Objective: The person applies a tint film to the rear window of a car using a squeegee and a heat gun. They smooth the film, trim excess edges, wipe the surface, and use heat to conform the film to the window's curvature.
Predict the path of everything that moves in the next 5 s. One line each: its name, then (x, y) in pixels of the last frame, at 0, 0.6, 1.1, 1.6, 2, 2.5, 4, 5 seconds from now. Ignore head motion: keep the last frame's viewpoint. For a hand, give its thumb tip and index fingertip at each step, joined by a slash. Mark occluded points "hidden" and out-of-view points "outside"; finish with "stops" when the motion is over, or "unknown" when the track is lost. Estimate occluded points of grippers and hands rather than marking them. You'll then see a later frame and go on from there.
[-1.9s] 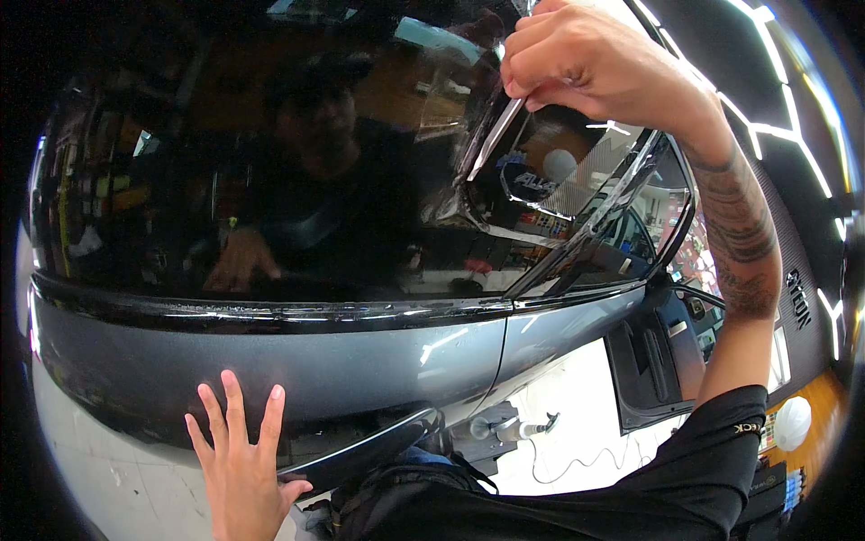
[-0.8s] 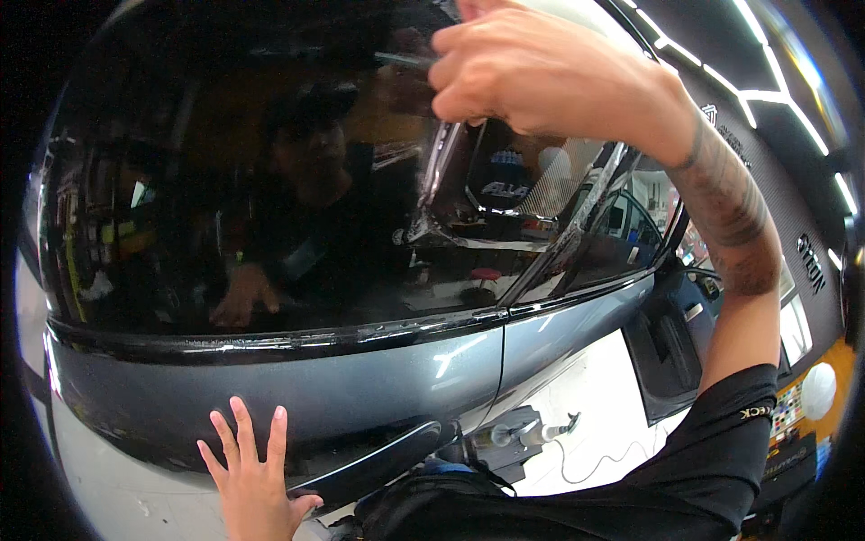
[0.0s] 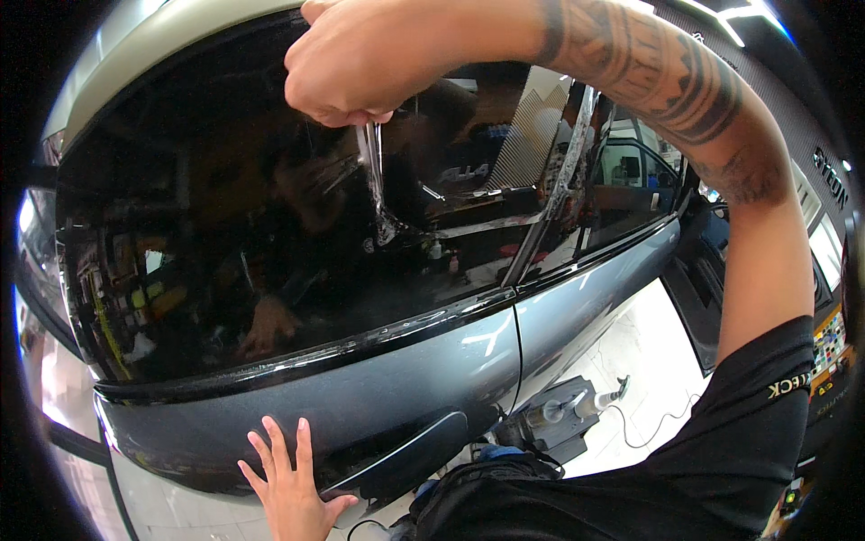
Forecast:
silver snap-off utility knife: (374, 153) (396, 147) (388, 141) (396, 92) (407, 57) (406, 20) outside outside
left hand: (352, 512)/(296, 425) (359, 516)/(306, 434) (365, 511)/(312, 428) stops
right hand: (335, 131)/(360, 99) (419, 96)/(409, 106) (405, 87)/(388, 92) (399, 49)/(392, 52) (405, 21)/(401, 18) outside outside outside

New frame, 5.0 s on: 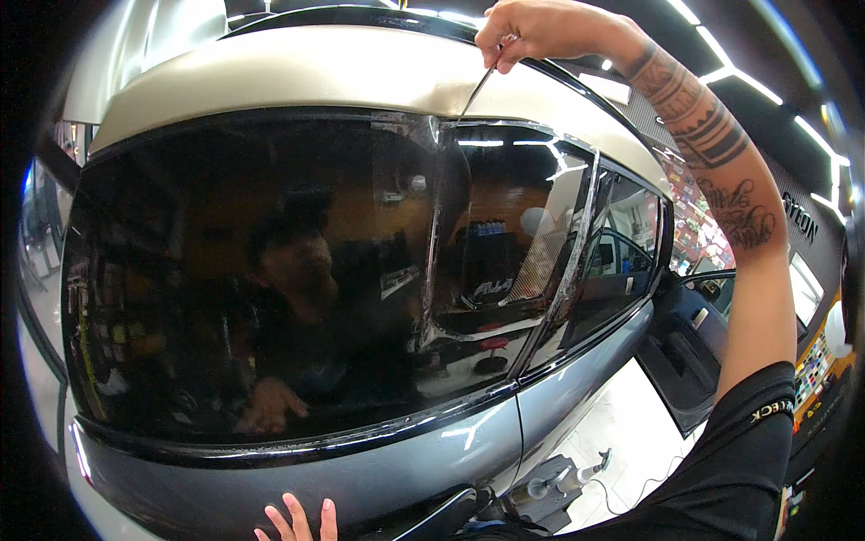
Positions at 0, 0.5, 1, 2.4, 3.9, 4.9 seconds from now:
silver snap-off utility knife: (480, 87) (486, 90) (492, 98) (495, 121) (517, 126) (538, 133)
left hand: outside/(323, 503) outside/(322, 501) outside/(321, 500) outside/(311, 499) outside/(285, 500) unknown
right hand: (508, 65)/(505, 63) (515, 81)/(506, 73) (524, 90)/(517, 83) (523, 127)/(522, 120) (542, 131)/(536, 125) (557, 135)/(556, 132)

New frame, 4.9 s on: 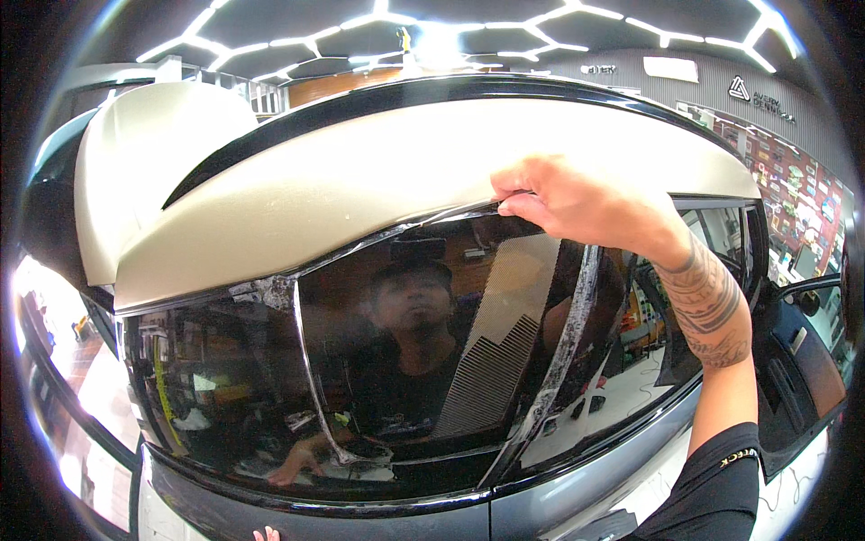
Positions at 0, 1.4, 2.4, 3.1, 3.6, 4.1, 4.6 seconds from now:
silver snap-off utility knife: (469, 208) (573, 200) (598, 193) (605, 193) (610, 198) (621, 205) (615, 202)
strip of excess clear film: (277, 288) (277, 288) (277, 288) (535, 175) (529, 181) (463, 181) (530, 189)
right hand: (499, 201)/(505, 192) (605, 208)/(607, 203) (620, 202)/(625, 195) (627, 199)/(632, 190) (636, 199)/(638, 189) (650, 201)/(652, 189) (639, 210)/(643, 199)

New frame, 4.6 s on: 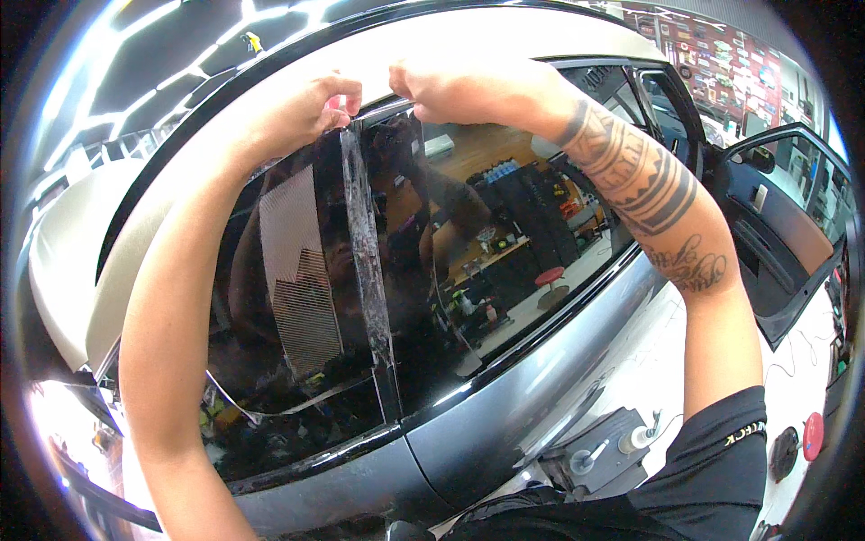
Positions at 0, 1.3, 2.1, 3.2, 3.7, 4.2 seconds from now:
silver snap-off utility knife: (381, 105) (374, 104) (388, 78) (373, 66) (380, 70) (387, 72)
strip of excess clear film: (324, 133) (310, 128) (342, 122) (295, 123) (157, 257) (177, 362)
left hand: (342, 109)/(342, 101) (315, 112)/(314, 110) (344, 110)/(339, 102) (290, 116)/(287, 114) (104, 286)/(98, 287) (158, 460)/(157, 465)
right hand: (415, 99)/(414, 87) (408, 93)/(407, 82) (350, 113)/(358, 122) (354, 113)/(365, 108) (353, 112)/(364, 108) (364, 104)/(378, 102)

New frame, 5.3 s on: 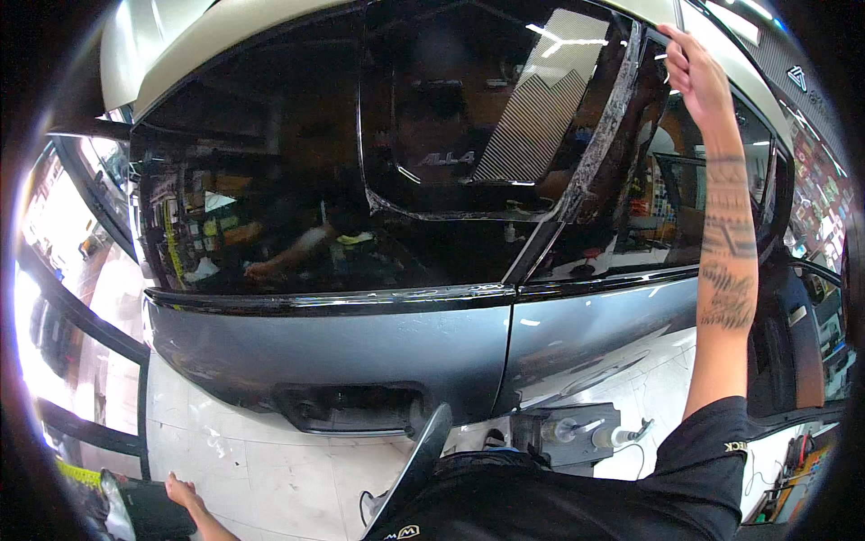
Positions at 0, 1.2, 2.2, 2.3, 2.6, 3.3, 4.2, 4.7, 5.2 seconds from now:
silver snap-off utility knife: (680, 19) (424, 217) (410, 224) (409, 225) (413, 221) (432, 224) (460, 219) (472, 217) (491, 206)
left hand: (166, 468)/(172, 469) (380, 293)/(398, 245) (375, 294)/(401, 243) (374, 292)/(400, 243) (373, 289)/(399, 243) (369, 286)/(396, 243) (365, 277)/(394, 241) stops
right hand: (675, 32)/(657, 30) (427, 261)/(433, 255) (417, 259)/(422, 257) (418, 259)/(423, 257) (424, 256)/(430, 258) (450, 253)/(459, 258) (488, 245)/(498, 246) (502, 239)/(511, 235) (526, 218)/(535, 218)

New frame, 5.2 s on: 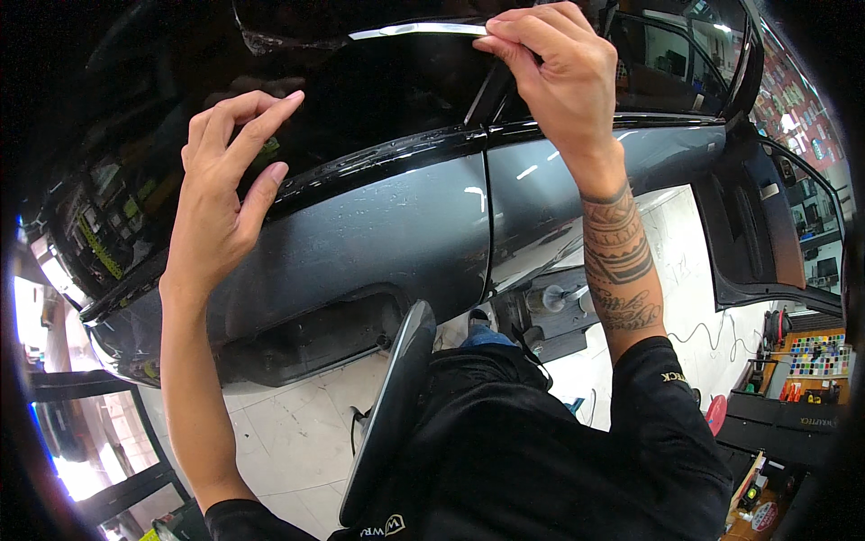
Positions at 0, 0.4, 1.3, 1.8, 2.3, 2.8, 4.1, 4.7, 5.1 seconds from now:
silver snap-off utility knife: (430, 27) (445, 24) (484, 24) (520, 26) (551, 31) (560, 34) hidden hidden hidden
left hand: (272, 166)/(300, 107) (263, 170)/(292, 105) (256, 165)/(283, 106) (253, 164)/(272, 104) (313, 115)/(327, 81) (496, 41)/(477, 35) (377, 115)/(385, 90) (254, 160)/(261, 140) (224, 169)/(230, 153)
right hand: (484, 35)/(498, 32) (499, 32)/(513, 29) (532, 34)/(547, 29) (563, 40)/(578, 36) (586, 46)/(600, 46) (594, 48)/(605, 46) outside unknown

